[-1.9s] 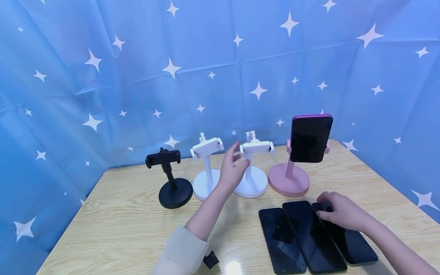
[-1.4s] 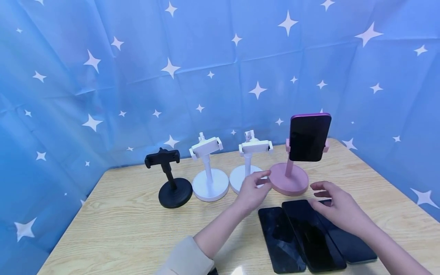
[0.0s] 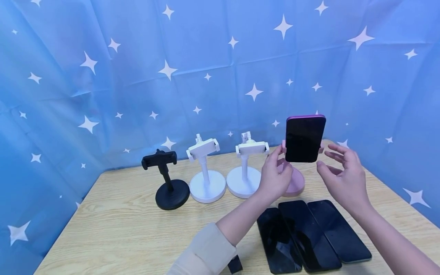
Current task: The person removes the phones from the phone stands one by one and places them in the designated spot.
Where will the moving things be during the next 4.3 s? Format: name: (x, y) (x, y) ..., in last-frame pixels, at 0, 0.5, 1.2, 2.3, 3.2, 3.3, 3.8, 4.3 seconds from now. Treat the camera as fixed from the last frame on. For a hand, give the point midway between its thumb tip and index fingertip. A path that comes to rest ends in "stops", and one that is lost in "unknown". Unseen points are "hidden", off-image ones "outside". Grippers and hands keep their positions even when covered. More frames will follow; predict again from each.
purple-edged smartphone: (305, 139) (305, 139) (305, 139) (303, 144) (297, 153) (295, 154) (276, 163) (257, 171)
pink phone stand: (288, 168) (288, 168) (290, 168) (289, 169) (282, 182) (278, 184) (256, 195) (240, 203)
left hand: (292, 154) (291, 147) (291, 143) (292, 145) (282, 155) (279, 157) (260, 169) (243, 178)
right hand: (330, 154) (329, 143) (323, 144) (323, 156) (320, 166) (316, 165) (297, 172) (278, 179)

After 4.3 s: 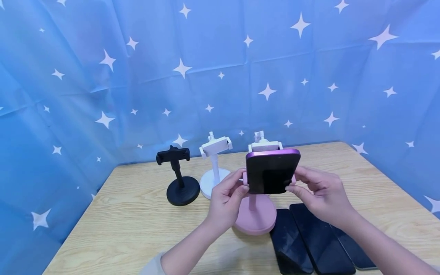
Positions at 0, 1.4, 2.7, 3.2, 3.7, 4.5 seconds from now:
purple-edged smartphone: (271, 171) (258, 196) (256, 198) (250, 196) (250, 192) (250, 187)
pink phone stand: (253, 202) (244, 219) (242, 224) (235, 226) stops
left hand: (256, 177) (243, 200) (258, 198) (258, 197) (255, 196) (258, 194)
right hand: (293, 180) (277, 201) (269, 196) (234, 186) (243, 180) (244, 178)

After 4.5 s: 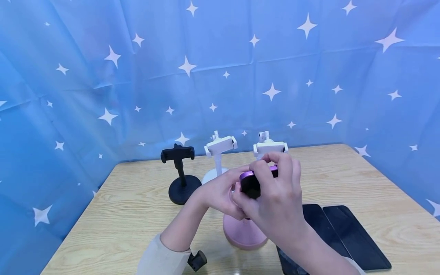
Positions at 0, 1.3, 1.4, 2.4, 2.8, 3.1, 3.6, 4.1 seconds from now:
purple-edged smartphone: (258, 187) (266, 201) (267, 202) (310, 216) (322, 217) (333, 216) (368, 227) (392, 237)
pink phone stand: (241, 225) (244, 216) (244, 216) (249, 215) (250, 215) (250, 216) (250, 212) (260, 203)
left hand: (265, 194) (262, 208) (263, 207) (269, 199) (267, 202) (266, 203) (268, 195) (283, 182)

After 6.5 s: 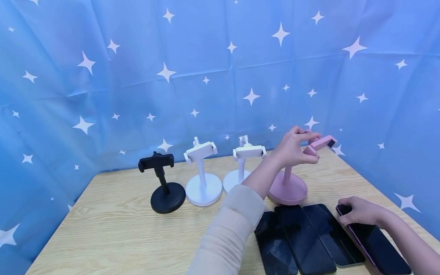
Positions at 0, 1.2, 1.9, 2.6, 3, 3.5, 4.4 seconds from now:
purple-edged smartphone: (374, 241) (369, 236) (363, 230) (359, 232) (359, 232) (355, 232) (355, 232)
pink phone stand: (288, 170) (283, 169) (281, 169) (281, 168) (280, 169) (280, 171) (279, 161)
left hand: (325, 147) (320, 145) (311, 141) (308, 143) (308, 143) (308, 142) (282, 170)
right hand: (347, 220) (343, 217) (341, 210) (334, 204) (334, 203) (334, 202) (318, 194)

